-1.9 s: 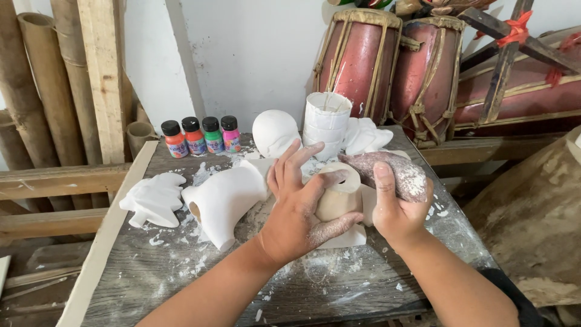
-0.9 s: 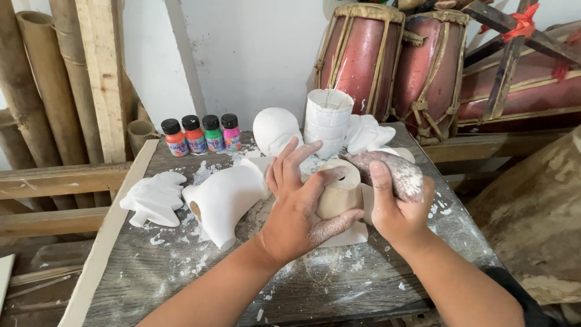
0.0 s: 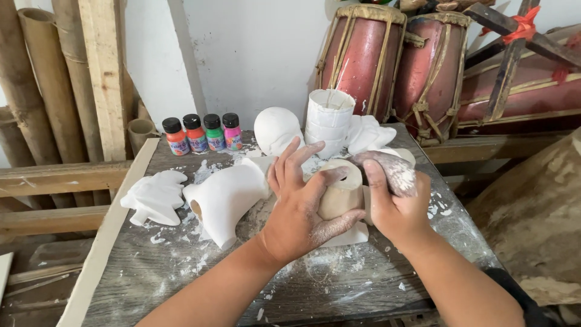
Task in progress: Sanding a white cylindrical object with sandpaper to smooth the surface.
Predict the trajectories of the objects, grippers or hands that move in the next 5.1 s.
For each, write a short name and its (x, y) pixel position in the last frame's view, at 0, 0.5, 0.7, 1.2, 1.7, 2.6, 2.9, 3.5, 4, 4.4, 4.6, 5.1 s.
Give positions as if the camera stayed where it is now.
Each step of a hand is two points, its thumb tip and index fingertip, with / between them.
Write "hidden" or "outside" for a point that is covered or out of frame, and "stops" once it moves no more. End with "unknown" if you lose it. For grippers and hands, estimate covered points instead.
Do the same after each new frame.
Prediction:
right hand: (372, 163)/(361, 159) (364, 161)/(363, 174) (379, 168)/(376, 189) (365, 165)/(359, 169) (364, 166)/(359, 177) (366, 165)/(359, 173) (364, 162)/(359, 167) (360, 167)/(358, 176) (361, 166)/(359, 177) (380, 167)/(377, 183) (367, 163)/(368, 175) (363, 163)/(361, 174)

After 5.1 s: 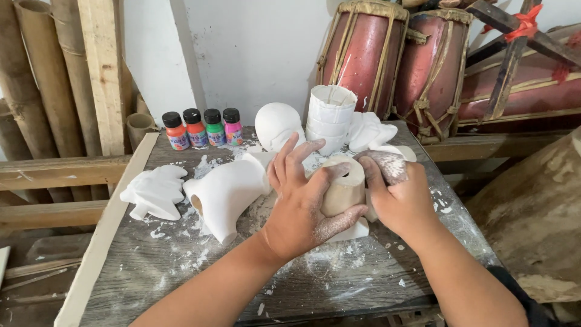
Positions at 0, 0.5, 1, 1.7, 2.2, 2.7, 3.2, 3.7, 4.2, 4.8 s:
folded reddish-brown sandpaper: (387, 165) (394, 167) (399, 174) (392, 166) (390, 166) (396, 168) (401, 171) (407, 172) (402, 169) (401, 153)
left hand: (364, 215)/(341, 172) (364, 213)/(342, 173) (365, 215)/(342, 176) (363, 210)/(341, 171) (364, 211)/(342, 170) (365, 213)/(343, 172) (365, 214)/(341, 176) (365, 215)/(341, 176) (366, 215)/(344, 177) (357, 201)/(325, 147)
right hand: (365, 159)/(363, 170) (373, 164)/(366, 161) (379, 167)/(373, 179) (370, 162)/(372, 176) (368, 161)/(365, 165) (375, 163)/(368, 159) (382, 163)/(370, 164) (388, 165)/(379, 160) (381, 163)/(372, 158) (388, 144)/(381, 143)

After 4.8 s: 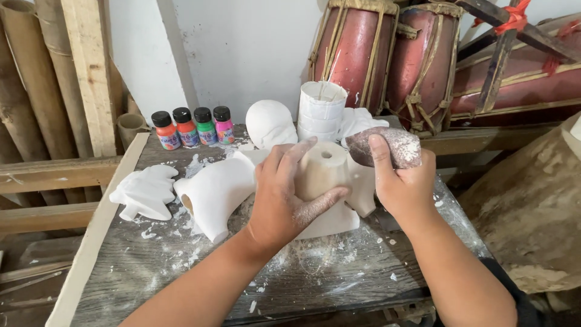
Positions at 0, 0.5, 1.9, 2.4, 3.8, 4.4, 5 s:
carved wooden torso piece with a hole: (323, 183) (331, 188) (323, 201) (324, 202) (326, 199) (328, 205) (330, 204)
folded reddish-brown sandpaper: (389, 147) (374, 150) (365, 177) (368, 177) (377, 162) (366, 175) (367, 170)
left hand: (345, 196)/(312, 142) (356, 212)/(315, 147) (348, 210)/(318, 167) (351, 212)/(317, 171) (349, 213)/(317, 169) (353, 215)/(319, 172) (354, 219)/(318, 176)
right hand: (376, 138)/(369, 137) (351, 139)/(354, 157) (344, 195)/(335, 172) (352, 189)/(340, 173) (358, 165)/(365, 141) (354, 186)/(336, 171) (356, 177)/(343, 166)

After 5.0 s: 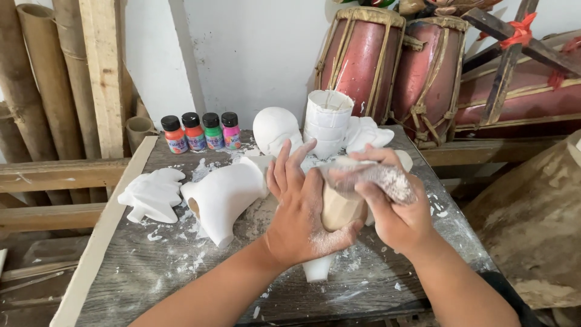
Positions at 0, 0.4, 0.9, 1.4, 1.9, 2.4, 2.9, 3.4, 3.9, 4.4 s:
folded reddish-brown sandpaper: (374, 179) (403, 167) (382, 172) (388, 169) (395, 176) (395, 170) (375, 175) (369, 179) stops
left hand: (360, 228)/(325, 184) (360, 225)/(329, 176) (356, 221)/(325, 174) (355, 218)/(325, 175) (355, 220)/(326, 173) (351, 219)/(334, 180) (349, 212)/(326, 174) stops
right hand: (364, 185)/(350, 174) (386, 164)/(378, 148) (364, 177)/(371, 155) (374, 171)/(371, 153) (377, 175)/(378, 154) (378, 169)/(374, 165) (362, 184)/(350, 159) (362, 181)/(339, 159) (356, 170)/(343, 184) (356, 173)/(359, 207)

